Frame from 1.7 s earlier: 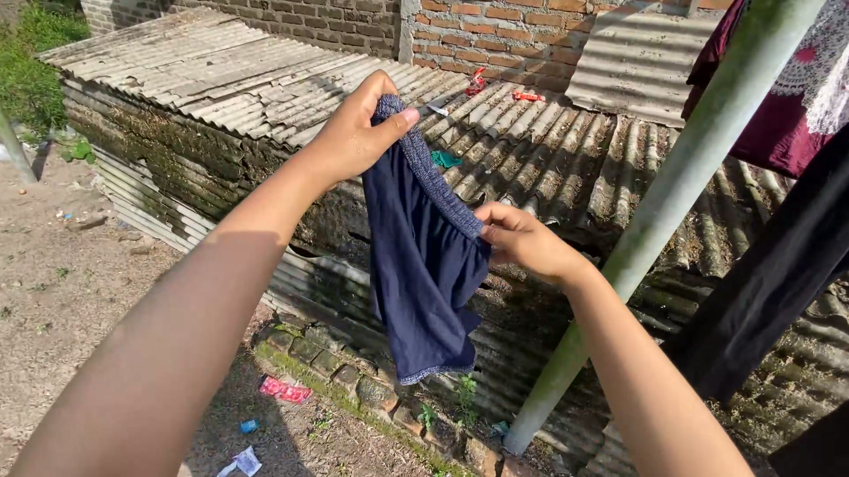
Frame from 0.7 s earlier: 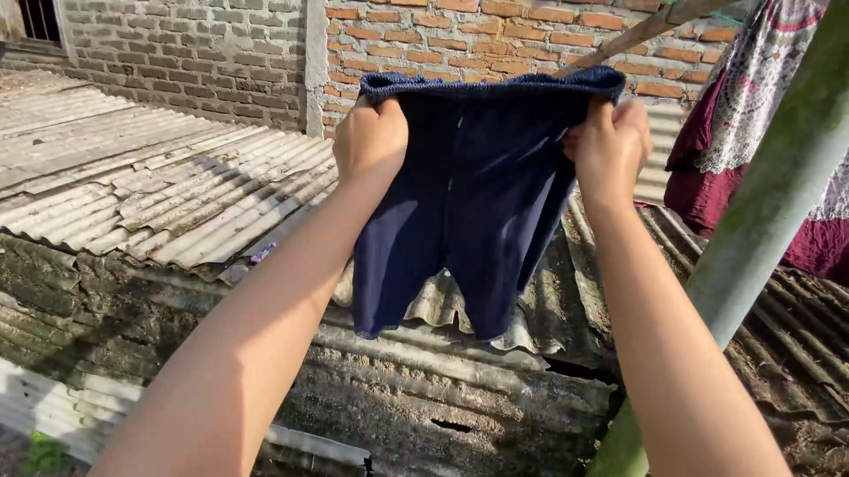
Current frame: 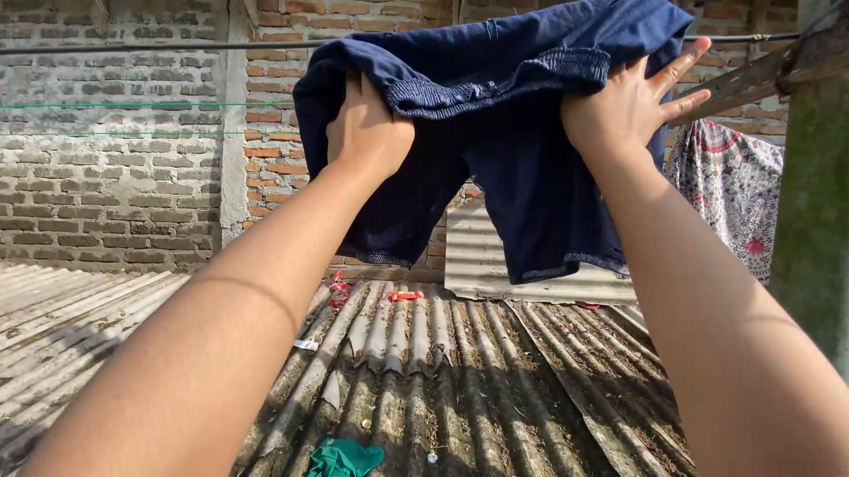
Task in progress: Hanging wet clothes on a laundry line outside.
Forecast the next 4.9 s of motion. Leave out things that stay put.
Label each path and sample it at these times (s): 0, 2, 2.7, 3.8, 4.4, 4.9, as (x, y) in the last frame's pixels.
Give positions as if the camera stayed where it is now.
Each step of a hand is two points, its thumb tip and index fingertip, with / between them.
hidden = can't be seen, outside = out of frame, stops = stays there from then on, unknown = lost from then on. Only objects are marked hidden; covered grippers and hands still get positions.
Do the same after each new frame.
navy shorts with speckled waistband: (484, 133) (678, 126) hidden hidden hidden hidden
left hand: (406, 93)/(366, 51) (463, 133)/(451, 133) outside unknown

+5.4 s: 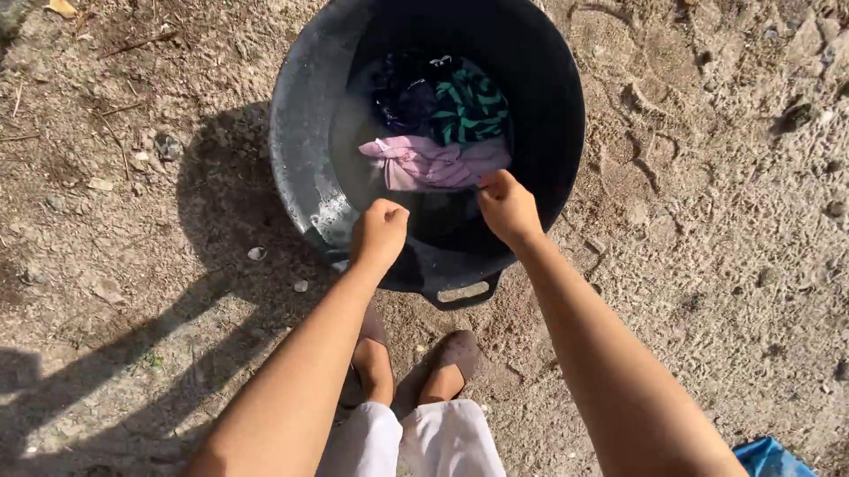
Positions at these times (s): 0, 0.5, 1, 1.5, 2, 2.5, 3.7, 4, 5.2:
dark navy shorts with plain waistband: (403, 90) (398, 89) (404, 189) (509, 205) (605, 163) hidden hidden hidden hidden
green and navy striped top: (468, 106) (458, 123) (492, 191) hidden hidden hidden (555, 277) (555, 277) hidden
left hand: (401, 212)/(398, 213) (420, 137)/(397, 90) (402, 201)/(393, 208) (492, 169)/(465, 137) (461, 54)/(456, 60) outside unknown
right hand: (482, 195)/(482, 184) (453, 151)/(491, 110) (506, 193)/(506, 179) (508, 178)/(478, 192) (586, 105)/(505, 129) unknown

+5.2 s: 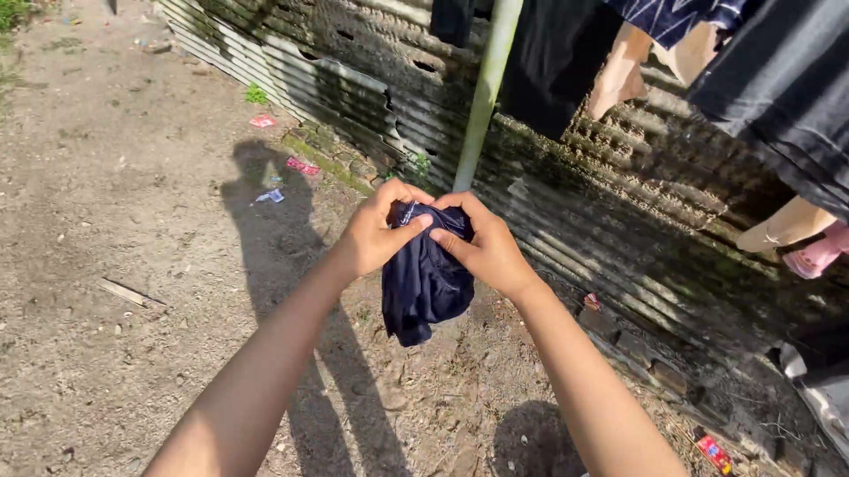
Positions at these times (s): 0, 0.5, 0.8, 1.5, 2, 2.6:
dark navy shorts with plain waistband: (424, 272) (204, 229) (202, 170) (229, 102) (303, 54) (347, 27)
left hand: (428, 221)/(413, 207) (227, 104)/(221, 110) (201, 53)/(192, 45) (248, 46)/(249, 44) (268, 28)/(275, 40) outside
right hand: (434, 233)/(439, 211) (267, 186)/(276, 140) (228, 146)/(228, 118) (254, 45)/(249, 28) outside outside

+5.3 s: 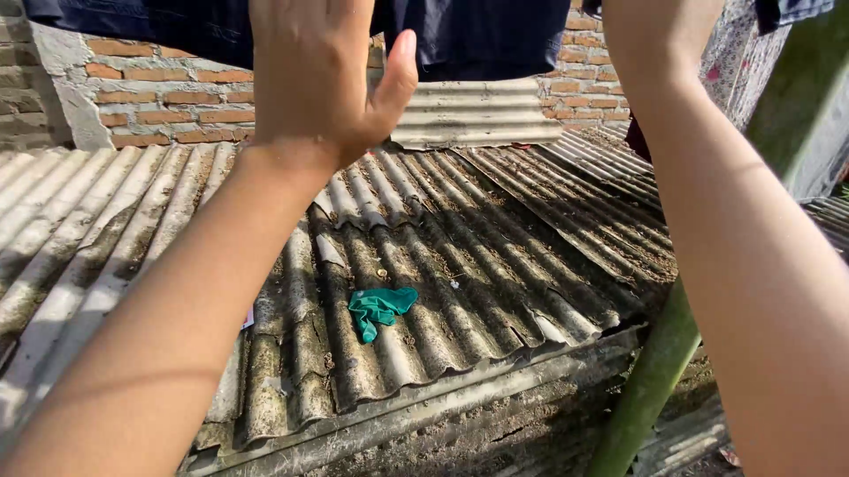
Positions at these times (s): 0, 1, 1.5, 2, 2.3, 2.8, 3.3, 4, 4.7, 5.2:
right hand: (624, 3)/outside outside outside outside outside outside outside outside outside outside

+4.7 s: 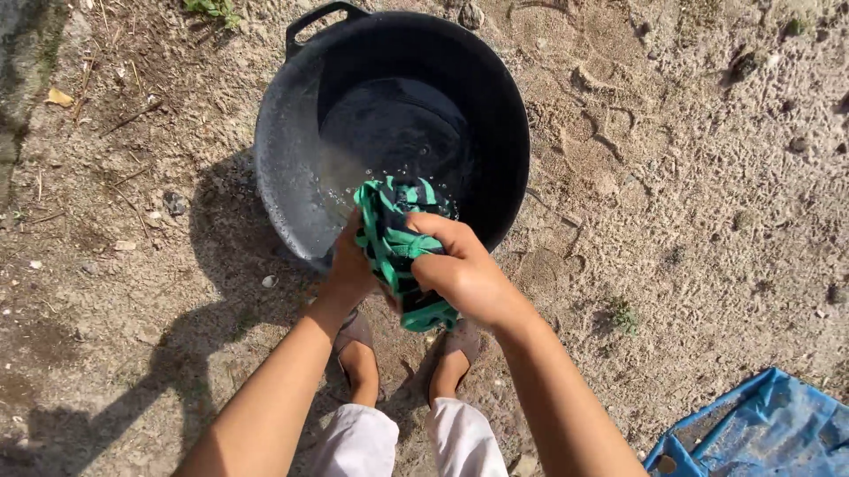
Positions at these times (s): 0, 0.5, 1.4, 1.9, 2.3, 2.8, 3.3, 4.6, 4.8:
green and navy striped top: (402, 249) (535, 179) (595, 89) (580, 161) outside outside (805, 124) outside outside
pink cloth with red stripes: (441, 222) (523, 282) (520, 245) (530, 348) (607, 169) (665, 342) (734, 22) outside outside
left hand: (397, 240)/(377, 198) (522, 257)/(477, 160) (545, 240)/(560, 140) (482, 66)/(622, 41) (569, 266)/(672, 132) outside outside outside outside
right hand: (423, 265)/(410, 255) (538, 188)/(484, 174) (672, 74)/(578, 79) unknown

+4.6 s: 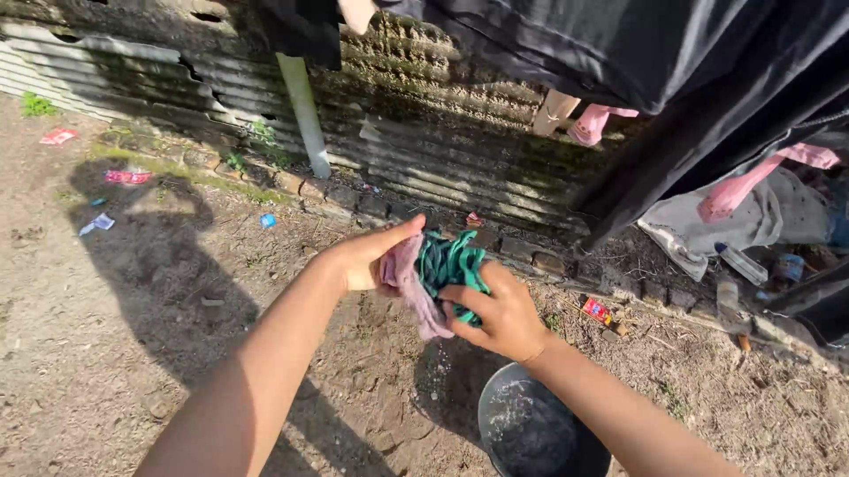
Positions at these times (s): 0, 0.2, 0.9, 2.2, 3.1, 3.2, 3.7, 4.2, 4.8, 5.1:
green and navy striped top: (451, 269) (341, 216) (55, 135) outside outside outside outside outside outside outside
pink cloth with red stripes: (409, 281) (326, 258) (65, 232) outside outside outside outside outside outside outside
left hand: (420, 221)/(423, 248) (285, 228)/(289, 214) outside outside outside outside outside outside outside outside
right hand: (451, 332)/(436, 311) (367, 197)/(367, 192) (111, 28)/(136, 8) outside unknown

